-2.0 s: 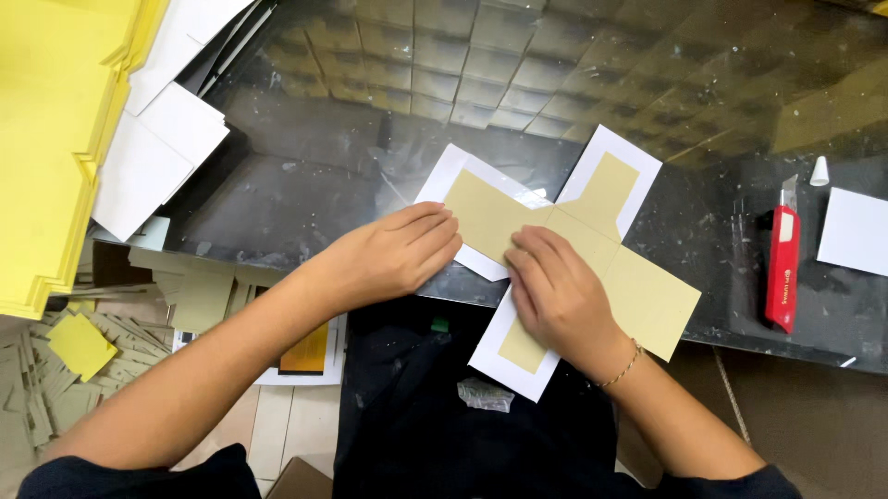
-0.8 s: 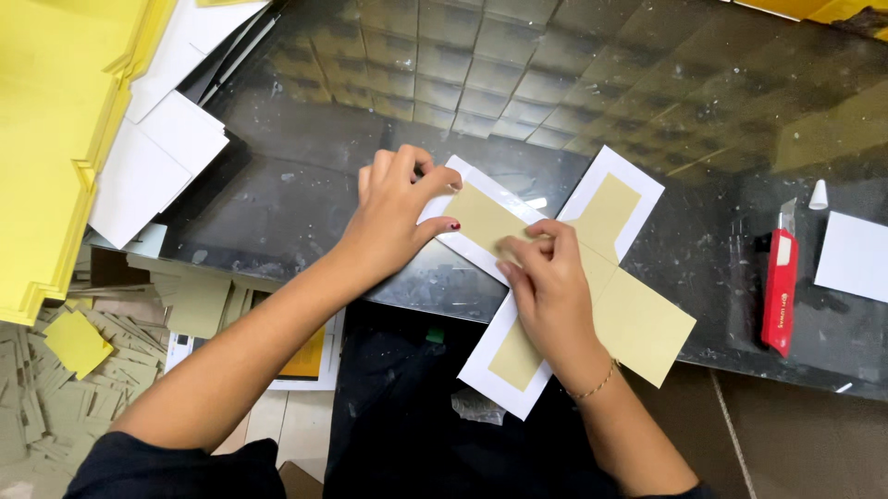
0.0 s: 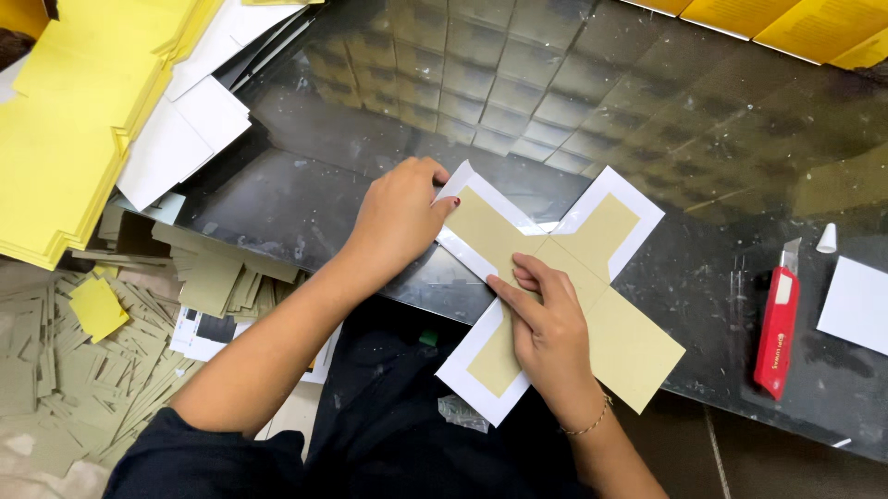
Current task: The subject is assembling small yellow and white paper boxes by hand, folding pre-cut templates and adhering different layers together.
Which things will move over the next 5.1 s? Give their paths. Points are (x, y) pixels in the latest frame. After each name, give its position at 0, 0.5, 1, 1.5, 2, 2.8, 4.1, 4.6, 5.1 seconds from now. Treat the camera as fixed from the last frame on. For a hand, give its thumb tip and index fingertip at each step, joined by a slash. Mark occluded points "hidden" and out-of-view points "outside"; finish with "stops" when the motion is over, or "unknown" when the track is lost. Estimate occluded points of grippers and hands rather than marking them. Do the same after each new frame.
cross-shaped cardboard box template: (561, 283) (577, 283) (559, 288) (541, 289) (508, 271) (529, 238) (510, 283) stops
yellow sticker backing sheet: hidden hidden hidden hidden outside outside (431, 243) (394, 272) (353, 275)
left hand: (447, 201)/(436, 185) (466, 209)/(471, 219) (470, 270)/(478, 217) (493, 245)/(499, 189) (407, 88)/(410, 60) outside (399, 255)/(394, 198) (400, 299)/(406, 277) (396, 307)/(425, 293)
right hand: (515, 291)/(490, 278) (507, 293)/(494, 280) (502, 292)/(491, 282) (495, 294)/(484, 283) (487, 282)/(471, 271) (513, 249)/(494, 246) (506, 224)/(507, 205) (415, 294)/(411, 293) (426, 305)/(418, 302)

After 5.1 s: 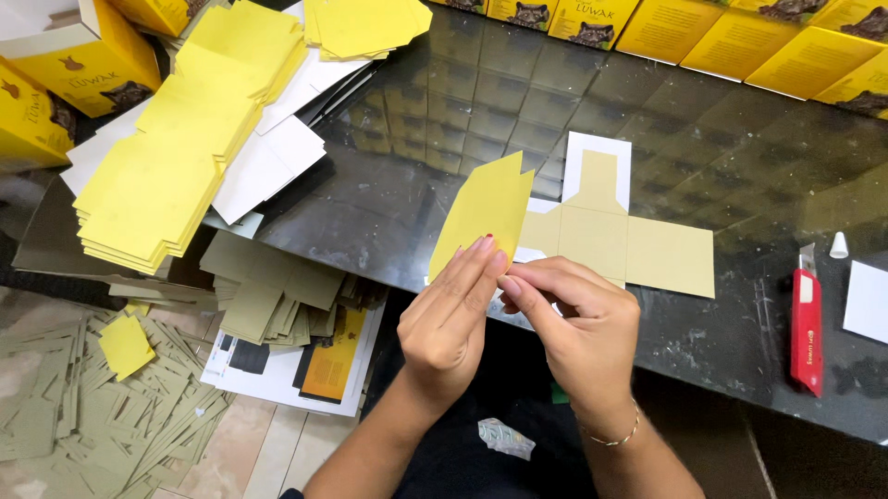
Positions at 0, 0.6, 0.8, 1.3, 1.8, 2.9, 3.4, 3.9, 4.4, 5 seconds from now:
yellow sticker backing sheet: (486, 219) (477, 236) (482, 237) (485, 240) (485, 244) (485, 249) (483, 253) (502, 252) (504, 246) (506, 261)
left hand: (487, 273)/(513, 260) (490, 282)/(503, 267) (492, 283)/(506, 269) (492, 284)/(504, 268) (488, 287)/(500, 269) (490, 287)/(503, 272) (484, 288)/(495, 279) (485, 283)/(493, 289) (492, 291)/(487, 292) (480, 280)/(482, 287)
right hand: (508, 276)/(501, 273) (506, 284)/(495, 284) (502, 286)/(494, 285) (507, 283)/(493, 284) (506, 291)/(490, 290) (507, 290)/(491, 292) (511, 293)/(501, 291) (500, 296)/(501, 298) (496, 299)/(499, 298) (503, 300)/(506, 302)

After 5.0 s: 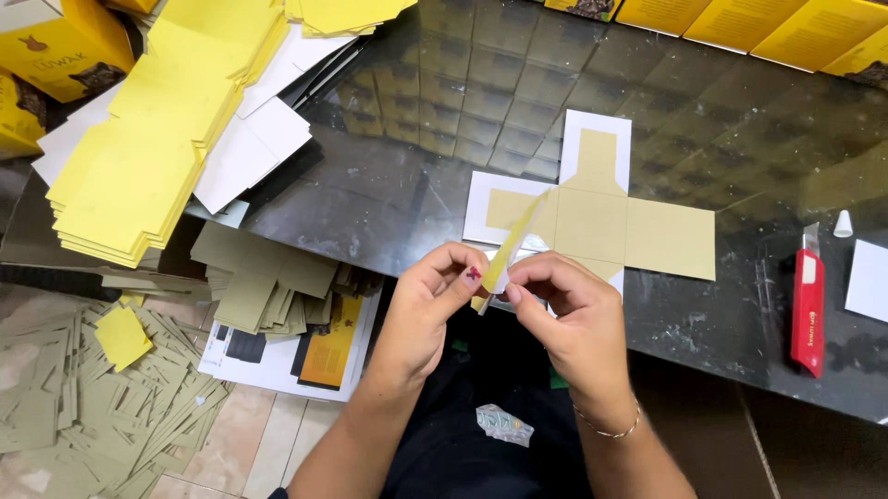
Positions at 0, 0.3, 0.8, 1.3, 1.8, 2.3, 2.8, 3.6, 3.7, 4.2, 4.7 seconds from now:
cross-shaped cardboard box template: (591, 226) (591, 226) (591, 226) (591, 226) (591, 226) (591, 226) (591, 226) (826, 118) (881, 122) (680, 185) (680, 185)
yellow sticker backing sheet: (509, 247) (504, 259) (515, 263) (512, 242) (480, 243) (508, 314) (515, 324) (347, 283) (389, 284) (526, 241) (505, 254)
white adhesive paper sheet: hidden (525, 242) (536, 262) (548, 244) (555, 247) (541, 258) (518, 260) (299, 225) (344, 225) (494, 201) (469, 215)
left hand: (481, 266)/(484, 273) (473, 263)/(477, 271) (471, 279)/(479, 287) (502, 246)/(496, 257) (442, 240)/(439, 249) (510, 269)/(495, 142) (475, 278)/(466, 183) (302, 276)/(237, 208) (345, 277)/(294, 202) (483, 238)/(451, 180) (456, 250)/(423, 197)
right hand: (506, 287)/(509, 289) (532, 274)/(516, 287) (524, 270)/(528, 283) (538, 267)/(539, 272) (575, 265)/(576, 263) (556, 256)/(562, 221) (659, 180)/(515, 124) outside outside (760, 252)/outside (514, 284)/(490, 263)

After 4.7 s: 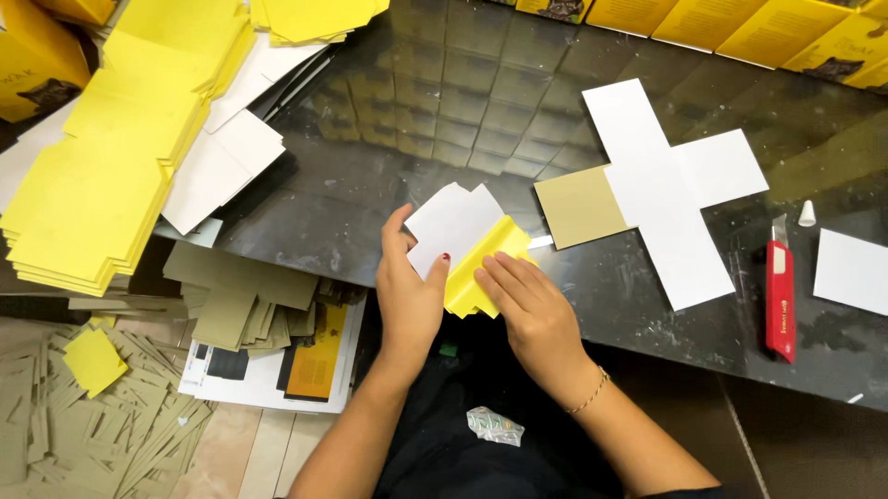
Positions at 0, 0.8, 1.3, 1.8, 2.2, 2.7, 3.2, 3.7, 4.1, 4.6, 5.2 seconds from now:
cross-shaped cardboard box template: (652, 186) (662, 192) (619, 257) (596, 247) (579, 240) (564, 204) (540, 204) (534, 209) stops
yellow sticker backing sheet: (488, 263) (494, 274) (416, 232) (483, 213) (488, 256) (488, 235) (486, 198) stops
white adhesive paper sheet: (451, 226) (437, 240) (353, 216) (428, 196) (439, 202) (443, 200) (442, 201) stops
left hand: (440, 261)/(404, 209) (475, 329)/(475, 294) (414, 281)/(402, 256) (489, 265)/(473, 248) (493, 274)/(485, 258) (485, 264)/(490, 247) (475, 269)/(488, 246) (472, 274)/(486, 250) (470, 271)/(484, 251) (470, 272)/(484, 253) (474, 278)/(486, 257)
right hand: (499, 294)/(474, 274) (543, 284)/(578, 202) (579, 337)/(560, 303) unknown

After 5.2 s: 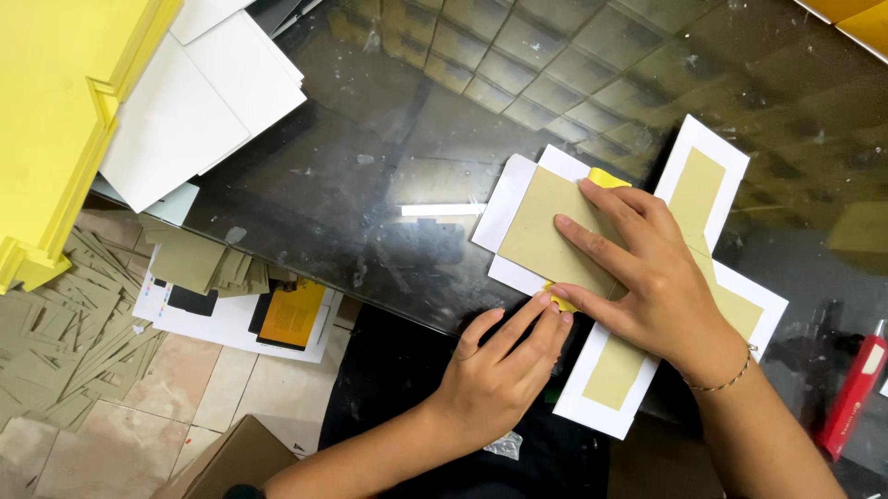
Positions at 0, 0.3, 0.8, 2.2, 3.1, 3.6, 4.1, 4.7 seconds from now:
cross-shaped cardboard box template: (658, 277) (659, 278) (661, 282) (663, 286) (667, 256) (665, 291) (654, 277) (665, 284)
yellow sticker backing sheet: (583, 238) (586, 239) (585, 242) (590, 248) (580, 223) (887, 386) (855, 365) (855, 365)
white adhesive paper sheet: (511, 213) (511, 213) (511, 213) (542, 218) (541, 222) (565, 238) (549, 233) (565, 242)
left hand: (553, 349)/(570, 318) (551, 351)/(571, 319) (554, 353)/(570, 321) (539, 245)/(543, 214) (540, 242)/(552, 202) (524, 212)/(524, 228) (546, 209)/(576, 137) (556, 211)/(571, 177)
right hand: (555, 287)/(559, 222) (555, 287)/(560, 223) (557, 289)/(559, 224) (848, 319)/(816, 300) (846, 286)/(832, 295) outside (621, 195)/(633, 166) (621, 202)/(620, 202)

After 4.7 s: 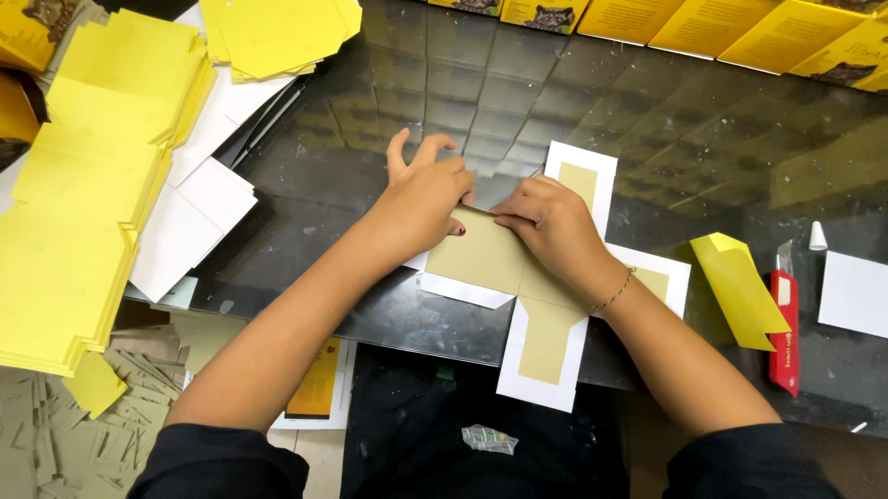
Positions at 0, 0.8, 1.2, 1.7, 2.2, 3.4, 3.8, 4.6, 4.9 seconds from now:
cross-shaped cardboard box template: (555, 266) (559, 280) (560, 288) (571, 281) (572, 274) stops
white adhesive paper sheet: (469, 254) (470, 259) (470, 268) (472, 279) (475, 268) (476, 262) (478, 263) (493, 261) (488, 257)
left hand: (460, 232)/(460, 205) (450, 237)/(455, 217) (419, 253)/(442, 229) (468, 319)/(464, 301) (475, 302)/(459, 293) (423, 283)/(408, 274) (438, 264)/(416, 253) (473, 260)/(473, 251) (520, 301)/(518, 264)
right hand: (498, 213)/(498, 214) (511, 254)/(507, 241) (548, 260)/(526, 242) (518, 313)/(517, 296) (504, 295)/(514, 300) (558, 314)/(514, 295) (558, 316)/(514, 296) (551, 317)/(518, 299) (547, 316)/(522, 302)

